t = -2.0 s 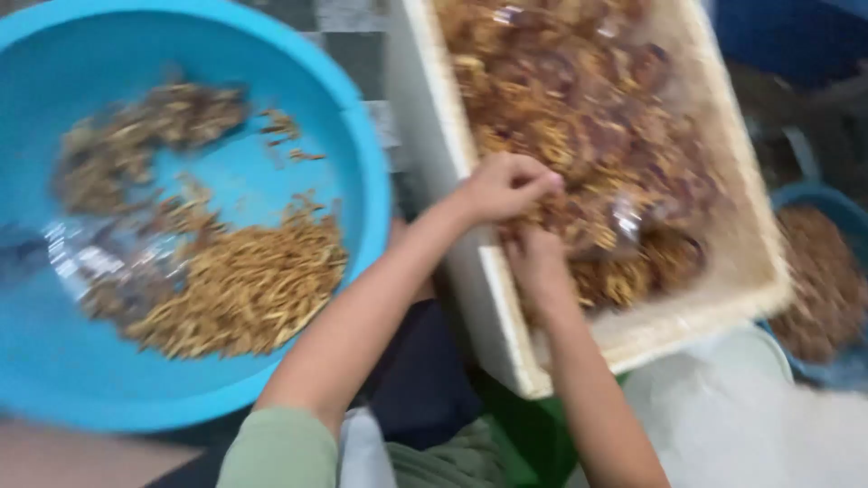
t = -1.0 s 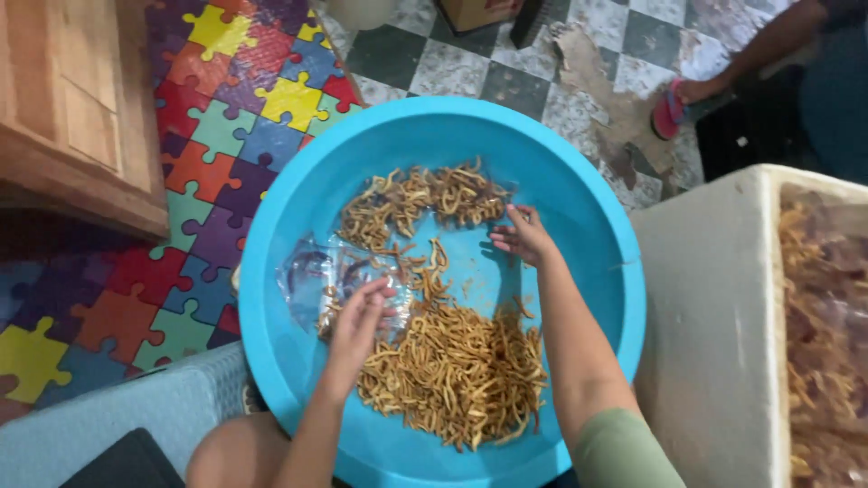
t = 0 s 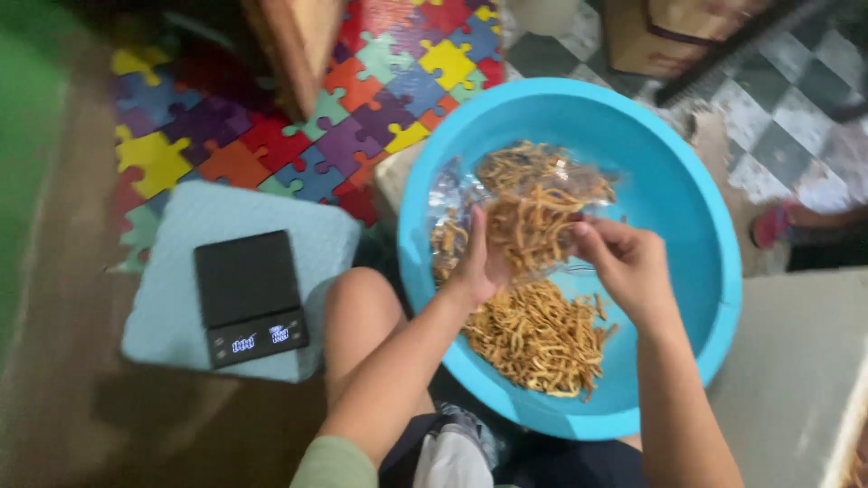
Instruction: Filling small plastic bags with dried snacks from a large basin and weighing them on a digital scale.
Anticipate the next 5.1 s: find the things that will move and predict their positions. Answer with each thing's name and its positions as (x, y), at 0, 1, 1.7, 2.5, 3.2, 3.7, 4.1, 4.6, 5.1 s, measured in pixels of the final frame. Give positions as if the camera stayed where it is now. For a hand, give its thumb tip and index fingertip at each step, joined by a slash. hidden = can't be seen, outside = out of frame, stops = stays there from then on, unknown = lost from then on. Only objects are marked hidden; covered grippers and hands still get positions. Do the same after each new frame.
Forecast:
clear bag of snack sticks: (534, 230) (237, 272) (278, 254) (542, 198) (560, 229) (577, 240) (561, 228) (573, 224) (322, 217)
left hand: (475, 197)/(523, 199) (473, 202)/(508, 200) (477, 199)/(522, 200) (507, 220)/(522, 210) (532, 243)/(542, 224) (540, 262)/(548, 236) (533, 248)/(541, 230) (545, 246)/(554, 224) (469, 190)/(516, 180)
right hand: (574, 230)/(573, 255) (283, 245)/(306, 227) (288, 245)/(308, 264) (560, 287)/(556, 288) (563, 302)/(567, 294) (627, 257)/(622, 252) (645, 247)/(633, 243) (597, 254)/(602, 245) (385, 211)/(388, 221)

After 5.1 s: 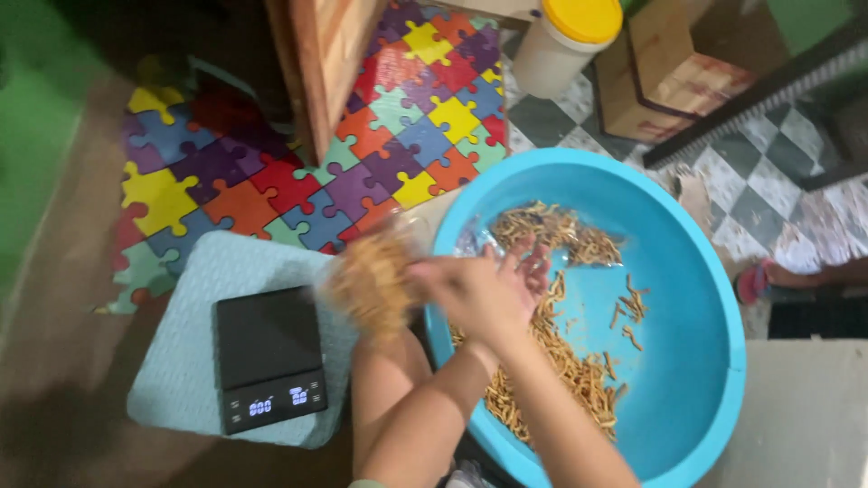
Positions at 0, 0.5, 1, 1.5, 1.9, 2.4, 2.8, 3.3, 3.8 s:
clear bag of snack sticks: (372, 283) (246, 353) (251, 347) (251, 347) (251, 347) (248, 347) (291, 303) (702, 325) outside
left hand: (482, 245)/(529, 238) (474, 242)/(513, 237) (483, 243)/(517, 239) (492, 248)/(526, 246) (489, 249)/(523, 247) (485, 252)/(519, 250) (484, 246)/(523, 246) (583, 313)/(608, 308) outside/(785, 464)
right hand: (422, 273)/(420, 281) (292, 324)/(298, 324) (287, 307)/(314, 282) (310, 279)/(329, 279) (291, 311)/(311, 297) (289, 316)/(308, 303) (298, 301)/(324, 314) (789, 374)/(768, 406) outside

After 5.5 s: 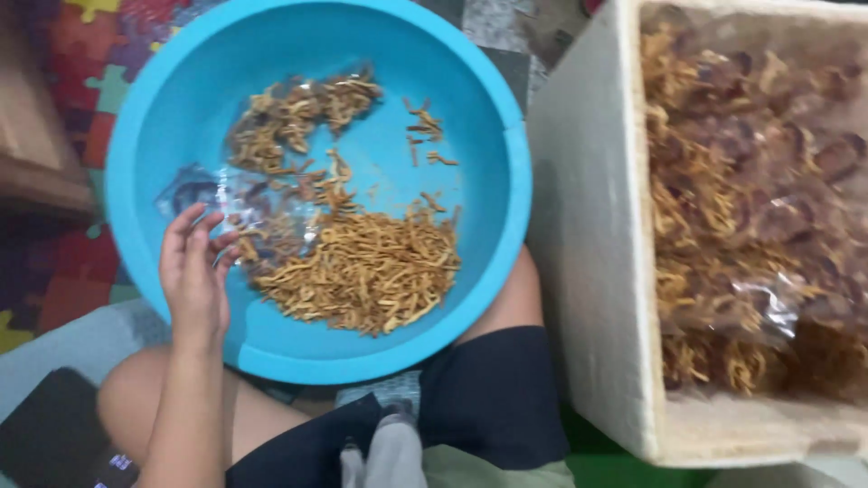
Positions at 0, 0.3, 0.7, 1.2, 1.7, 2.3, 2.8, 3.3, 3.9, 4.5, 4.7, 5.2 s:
clear bag of snack sticks: (346, 99) (346, 99) (346, 99) (290, 121) (169, 236) outside (36, 436) (36, 432) (11, 427) (188, 199) (195, 198) (203, 187)
left hand: (199, 233)/(198, 209) (187, 211)/(187, 194) (217, 196)/(221, 181) (250, 191)/(266, 180) (203, 236)/(216, 210) (178, 219)/(197, 190) (197, 213)/(210, 187) (216, 214)/(231, 191) (184, 224)/(203, 202) (142, 237)/(185, 209) (156, 223)/(187, 198) (173, 219)/(194, 194)

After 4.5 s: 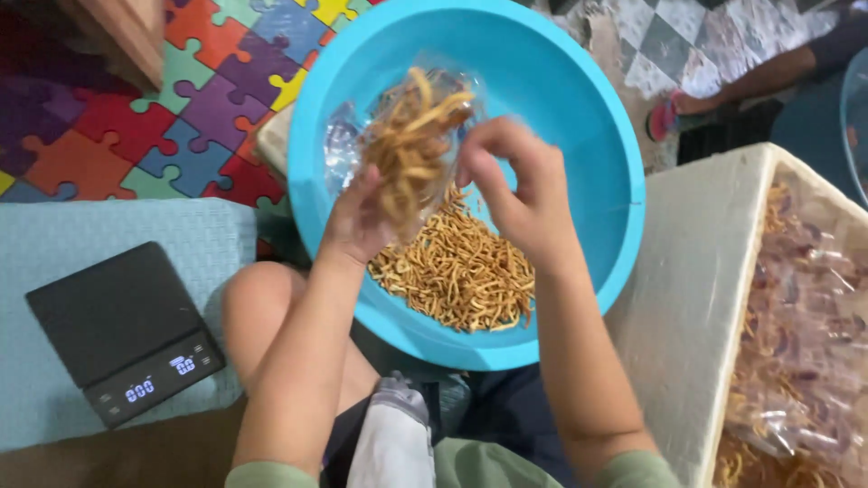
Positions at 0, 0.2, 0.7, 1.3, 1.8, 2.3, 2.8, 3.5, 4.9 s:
clear bag of snack sticks: (414, 146) (405, 145) (422, 140) (448, 177) (455, 193) (465, 198) (460, 195) (514, 197) (783, 440)
left hand: (362, 162)/(395, 151) (366, 153)/(391, 140) (387, 157)/(401, 140) (427, 191)/(431, 161) (444, 205)/(449, 172) (446, 208)/(454, 177) (450, 200)/(455, 174) (439, 157)/(445, 153) unknown
right hand: (480, 148)/(483, 164) (488, 226)/(478, 227) (436, 308)/(434, 307) (539, 245)/(531, 250) (530, 202)/(527, 181) (549, 185)/(530, 181) (494, 231)/(502, 211) (559, 191)/(549, 208) (809, 455)/(805, 448)

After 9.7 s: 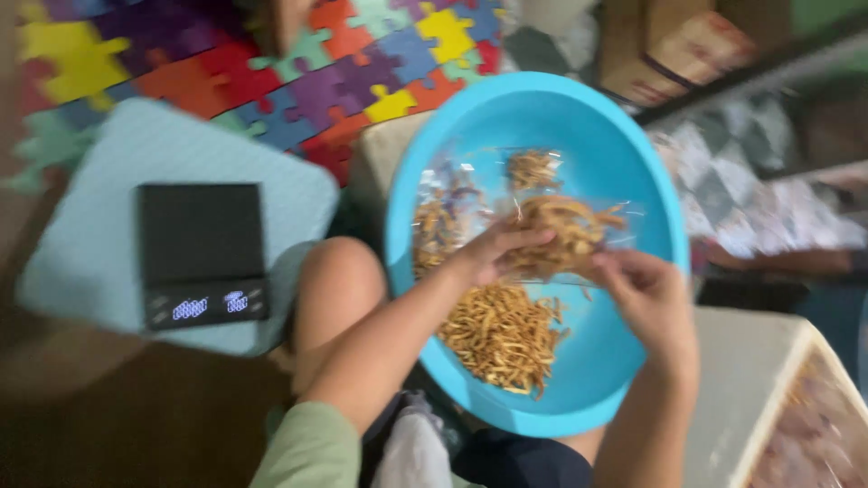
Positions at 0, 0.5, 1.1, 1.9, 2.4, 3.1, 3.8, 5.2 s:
clear bag of snack sticks: (563, 236) (224, 214) (189, 227) (192, 219) (227, 189) (544, 221) (557, 207) (559, 225)
left hand: (550, 229)/(549, 226) (464, 157)/(500, 157) (479, 169)/(509, 173) (473, 167)/(502, 172) (482, 159)/(512, 169) (529, 206)/(540, 203) (544, 184)/(560, 184) (540, 205)/(544, 216)
right hand: (594, 263)/(598, 266) (268, 197)/(292, 220) (230, 198)/(268, 178) (244, 200)/(261, 219) (247, 197)/(261, 206) (689, 253)/(651, 282) (539, 279)/(545, 262) (526, 314)/(520, 311)

